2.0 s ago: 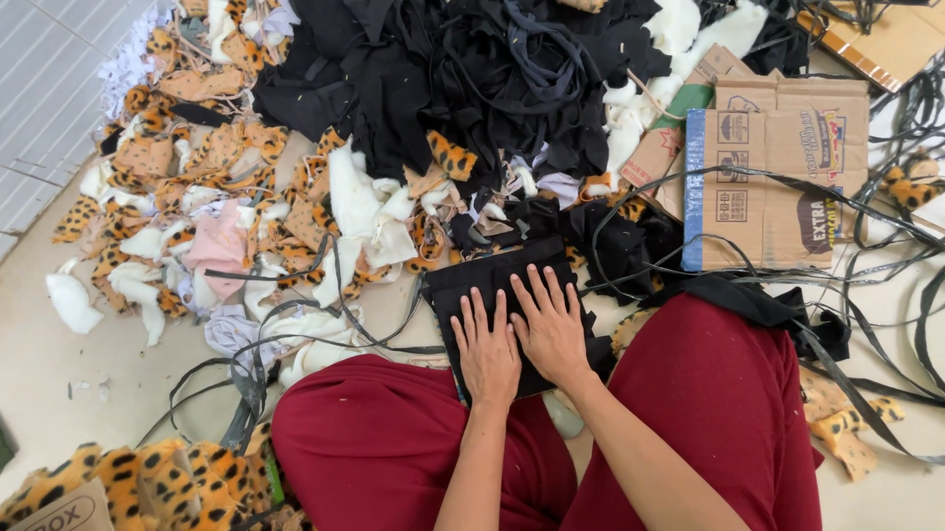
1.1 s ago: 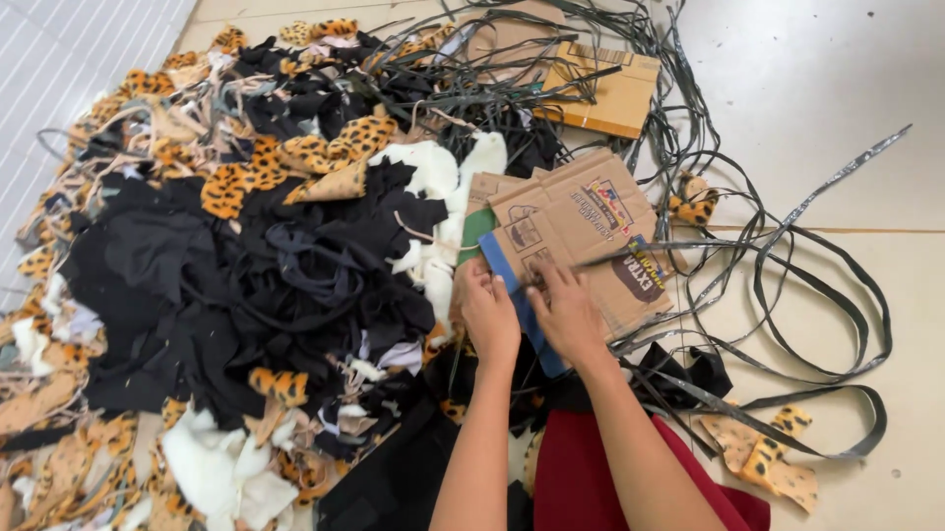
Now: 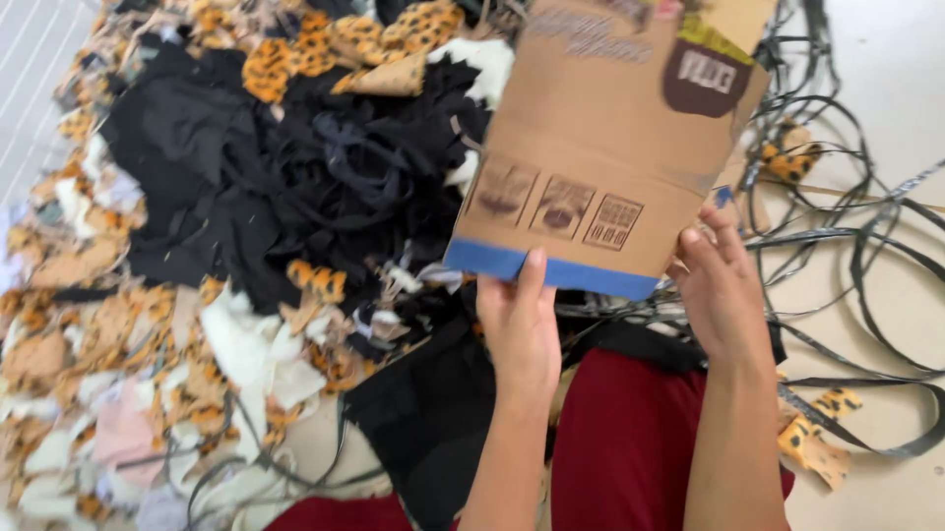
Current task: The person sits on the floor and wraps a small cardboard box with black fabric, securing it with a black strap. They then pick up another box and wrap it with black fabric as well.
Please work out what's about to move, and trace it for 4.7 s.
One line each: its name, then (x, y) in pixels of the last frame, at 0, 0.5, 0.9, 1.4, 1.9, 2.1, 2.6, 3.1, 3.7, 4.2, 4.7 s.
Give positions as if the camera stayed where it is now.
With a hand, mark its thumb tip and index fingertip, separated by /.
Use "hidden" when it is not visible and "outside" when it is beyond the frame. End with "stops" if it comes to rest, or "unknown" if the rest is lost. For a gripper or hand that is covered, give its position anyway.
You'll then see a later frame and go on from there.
brown cardboard piece with blue tape: (605, 140) (438, 429) (436, 427) (423, 441) (410, 438) stops
rectangular black fabric piece: hidden hidden hidden hidden hidden (266, 296) (351, 435) (401, 419) (404, 411) (395, 413) (391, 405)
left hand: (544, 252)/(517, 227) (375, 500)/(363, 475) (378, 494)/(364, 470) (408, 459)/(401, 435) (334, 392)/(345, 384) (322, 387)/(331, 380) (293, 410)/(358, 376) (349, 418)/(334, 405) (364, 417)/(354, 407) (349, 423)/(328, 408) (336, 424)/(319, 409)
right hand: (678, 242)/(693, 216) (506, 390)/(502, 370) (513, 388)/(509, 363) (453, 415)/(441, 380) (300, 324)/(295, 302) (256, 296)/(273, 287) (376, 424)/(382, 430) (413, 399)/(414, 390) (411, 392)/(411, 376) (420, 394)/(416, 375) (435, 370)/(429, 346)

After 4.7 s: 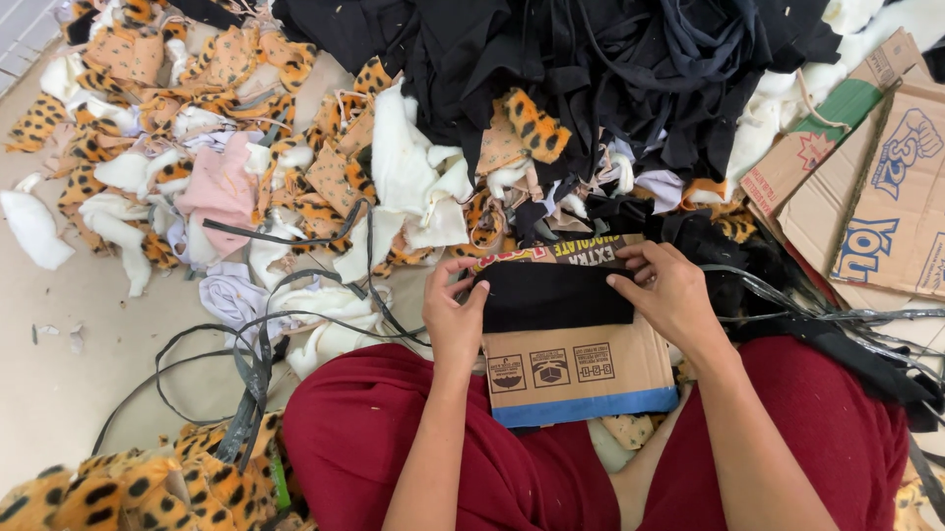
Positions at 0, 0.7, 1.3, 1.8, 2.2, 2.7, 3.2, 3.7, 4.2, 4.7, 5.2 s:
rectangular black fabric piece: (554, 295) (551, 284) (551, 286) (557, 287) (554, 285) (555, 284) (558, 280) (558, 278) (563, 278) (583, 282) (583, 282)
long irregular black fabric scrap: hidden hidden hidden hidden hidden hidden hidden hidden hidden (532, 81) (550, 45)
left hand: (485, 287)/(474, 264) (473, 278)/(478, 265) (475, 280)/(478, 261) (475, 279)/(481, 268) (477, 278)/(474, 266) (474, 273)/(469, 266) (473, 268)/(467, 264) (472, 266)/(467, 264) (518, 285)/(523, 282) (518, 270)/(525, 265) (516, 258)/(529, 254)
right hand: (615, 281)/(619, 254) (622, 257)/(626, 238) (621, 263)/(621, 247) (623, 260)/(634, 241) (626, 254)/(642, 232) (635, 253)/(652, 230) (641, 247)/(660, 225) (644, 242)/(663, 221) (617, 265)/(621, 250) (529, 139)/(526, 116) outside

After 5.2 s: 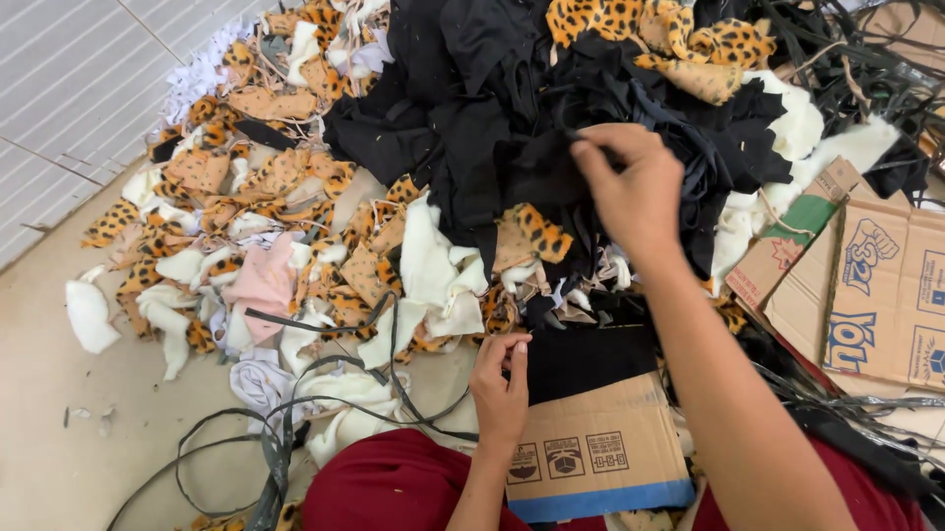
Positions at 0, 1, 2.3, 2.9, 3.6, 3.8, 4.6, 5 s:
long irregular black fabric scrap: (543, 177) (593, 362) (597, 403) (621, 415) (613, 445) (611, 455) (525, 413) (530, 414)
left hand: (520, 344)/(532, 341) (607, 411)/(613, 428) (590, 470)/(618, 405) (492, 267)/(477, 215) (661, 496)/(683, 477) (633, 517)/(641, 495) (544, 480)/(524, 450) (532, 467)/(526, 460)
right hand: (583, 145)/(578, 139) (707, 403)/(674, 398) (654, 484)/(649, 465) (763, 475)/(760, 462) (691, 492)/(690, 464) (680, 520)/(673, 496) (567, 419)/(560, 391) (585, 433)/(593, 469)

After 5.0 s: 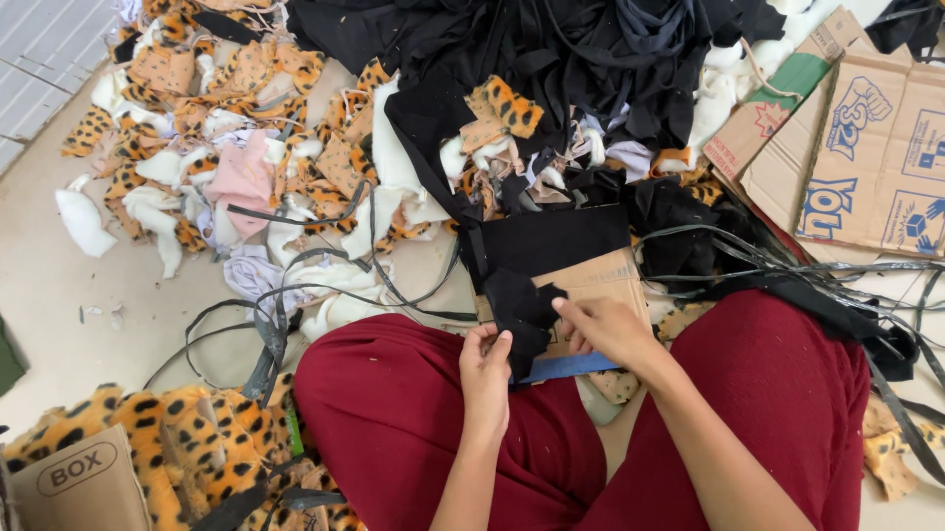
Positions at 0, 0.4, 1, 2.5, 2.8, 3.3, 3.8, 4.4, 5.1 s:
long irregular black fabric scrap: (505, 288) (511, 271) (555, 286) (533, 289) (531, 290) (532, 288) (526, 288) (500, 281) (508, 287)
left hand: (507, 335)/(503, 330) (526, 334)/(528, 312) (500, 348)/(514, 332) (621, 291)/(621, 270) (616, 319)/(621, 281) (622, 337)/(621, 283) (603, 319)/(599, 274) (491, 276)/(483, 280) (468, 226)/(448, 235)
right hand: (555, 299)/(564, 334) (554, 298)/(543, 292) (635, 285)/(631, 278) (653, 341)/(645, 315) (646, 337)/(628, 322) (647, 350)/(636, 343) (652, 349)/(642, 340) (514, 297)/(500, 280) (533, 294)/(521, 272)

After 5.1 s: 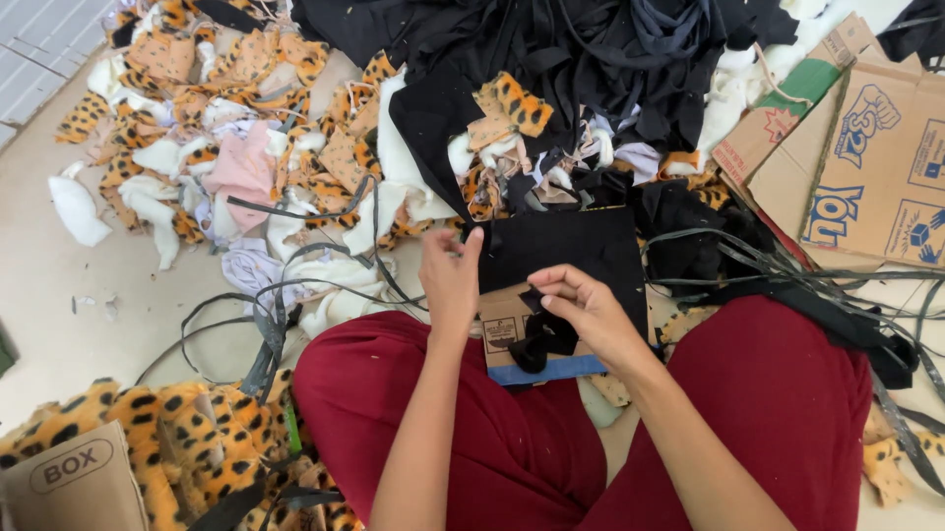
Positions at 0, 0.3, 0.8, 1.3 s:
long irregular black fabric scrap: (517, 292) (524, 288) (506, 269) (516, 306)
left hand: (477, 229)/(456, 237) (461, 222)/(456, 229) (501, 282)/(499, 293) (463, 288)/(489, 280)
right hand: (543, 300)/(531, 277) (549, 309)/(550, 280) (533, 274)/(507, 280) (521, 343)/(513, 342)

